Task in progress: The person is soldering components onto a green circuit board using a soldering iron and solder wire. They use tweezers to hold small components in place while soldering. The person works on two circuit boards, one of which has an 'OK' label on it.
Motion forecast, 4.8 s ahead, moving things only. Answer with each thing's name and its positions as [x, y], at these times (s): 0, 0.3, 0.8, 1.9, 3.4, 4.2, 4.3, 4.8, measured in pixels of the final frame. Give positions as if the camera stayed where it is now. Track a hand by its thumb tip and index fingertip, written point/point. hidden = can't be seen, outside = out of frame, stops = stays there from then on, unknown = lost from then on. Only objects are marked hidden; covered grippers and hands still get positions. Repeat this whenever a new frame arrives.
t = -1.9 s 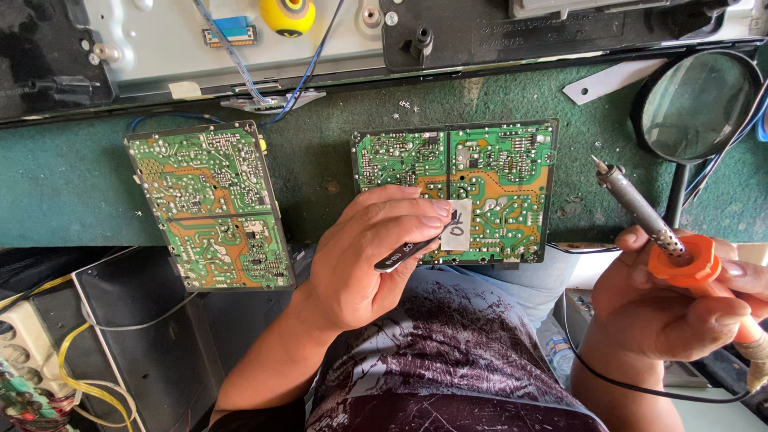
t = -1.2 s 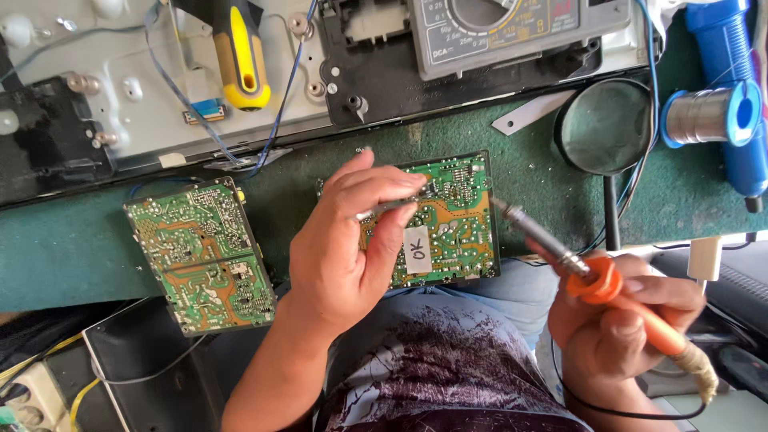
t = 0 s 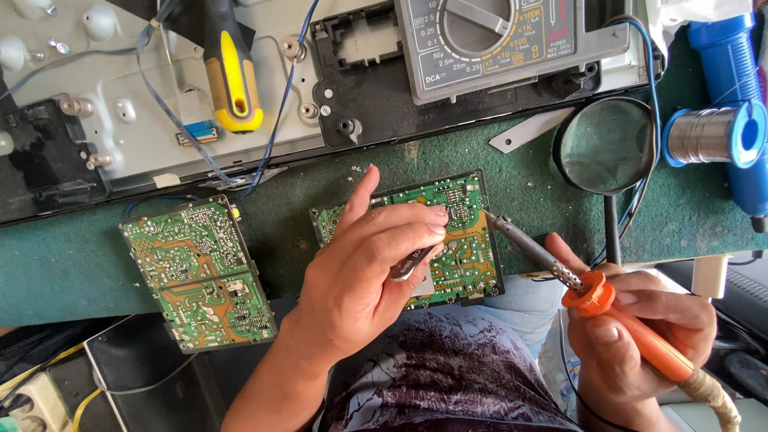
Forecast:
orange soldering iron: [592, 296] [590, 294] [588, 296] [584, 296] [570, 297] stops
left hand: [432, 253]/[434, 234] [433, 250]/[435, 232] [431, 252]/[435, 230] [427, 262]/[436, 233] [422, 256]/[435, 234] [423, 256]/[435, 234] [419, 255]/[435, 234] [416, 251]/[435, 235]
right hand: [606, 324]/[626, 307] [606, 324]/[622, 307] [603, 325]/[622, 308] [603, 324]/[620, 309] [583, 324]/[597, 313] [578, 327]/[591, 313] stops

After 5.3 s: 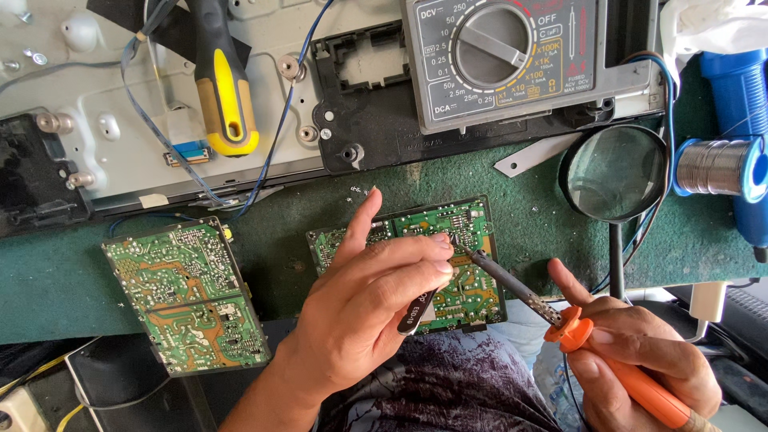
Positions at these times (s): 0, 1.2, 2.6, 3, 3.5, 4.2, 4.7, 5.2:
orange soldering iron: [572, 331] [591, 331] [592, 330] [594, 331] [599, 333] [628, 373] [615, 281] [623, 338]
black tweezers: [420, 306] [420, 307] [421, 306] [421, 304] [411, 302] [306, 322] [349, 427] [320, 296]
green circuit board with OK label: [408, 269] [408, 269] [408, 269] [408, 269] [408, 269] [425, 292] [444, 302] [443, 284]
left hand: [424, 292]/[443, 273] [421, 289]/[444, 274] [425, 288]/[445, 273] [416, 289]/[445, 272] [432, 295]/[432, 270] [334, 338]/[330, 314] outside/[356, 420] [338, 296]/[325, 285]
right hand: [586, 360]/[602, 346] [612, 357]/[629, 350] [613, 357]/[630, 349] [613, 360]/[632, 351] [623, 364]/[638, 350] [664, 397]/[664, 396] [655, 317]/[665, 293] [651, 366]/[658, 350]

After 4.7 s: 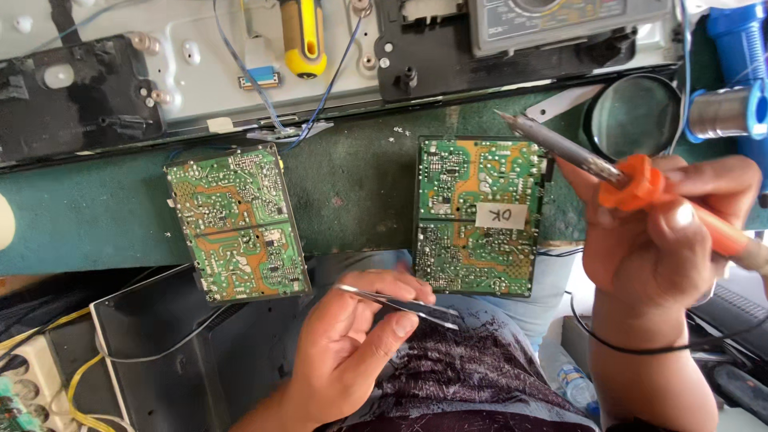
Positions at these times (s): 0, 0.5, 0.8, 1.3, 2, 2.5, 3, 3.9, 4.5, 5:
orange soldering iron: [636, 185] [639, 261] [638, 255] [610, 258] [575, 257] [567, 253] [551, 246] stops
black tweezers: [398, 304] [376, 191] [386, 176] stops
green circuit board with OK label: [479, 217] [477, 204] [477, 204] [476, 201] [470, 191] [470, 186] stops
left hand: [403, 318]/[406, 297] [390, 195]/[382, 180] [403, 179]/[399, 164] stops
right hand: [672, 206]/[681, 191] [666, 280]/[671, 269] [662, 273]/[666, 266] [633, 278]/[635, 269] [590, 274]/[591, 273] [584, 275]/[598, 263] [566, 272]/[577, 253] stops

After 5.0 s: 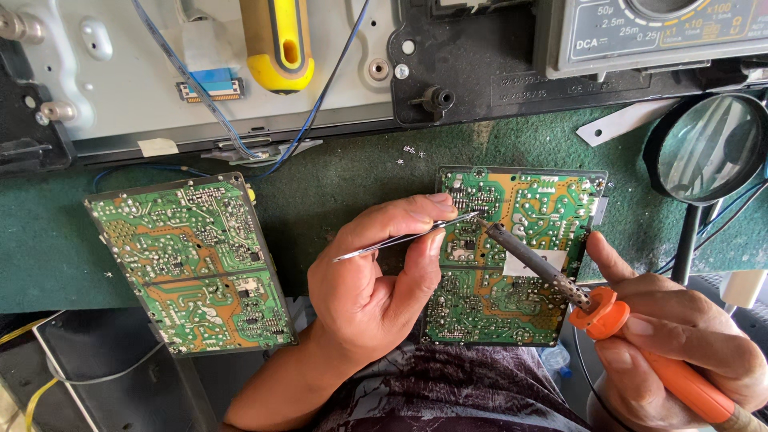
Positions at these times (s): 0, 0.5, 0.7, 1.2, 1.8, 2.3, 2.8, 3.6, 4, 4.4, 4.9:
orange soldering iron: [601, 313] [601, 313] [602, 314] [645, 306] [636, 296] stops
right hand: [619, 347]/[635, 332] [619, 347]/[640, 332] [621, 347]/[645, 334] [668, 339]/[684, 332] [659, 326]/[677, 316] [653, 322]/[665, 312] [652, 325]/[669, 313] [655, 328]/[671, 316] [658, 328]/[671, 317] [658, 328]/[669, 313] [662, 327]/[674, 317]

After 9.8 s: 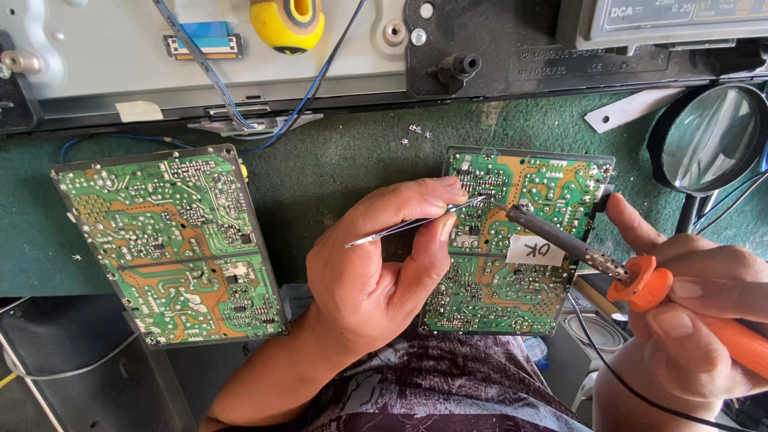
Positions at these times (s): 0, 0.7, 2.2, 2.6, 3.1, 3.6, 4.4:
orange soldering iron: [642, 283] [641, 283] hidden [757, 425] outside outside [754, 414]
black tweezers: [416, 221] [417, 222] [334, 280] [387, 232] [377, 246] stops
green circuit board with OK label: [516, 242] [516, 242] [516, 242] [516, 242] [516, 242] [554, 310] [510, 276]
left hand: [441, 230]/[435, 210] [440, 230]/[436, 211] [369, 342]/[348, 237] [394, 274]/[359, 227] [443, 383]/[435, 306] [457, 427]/[458, 386] [415, 402]/[422, 344]

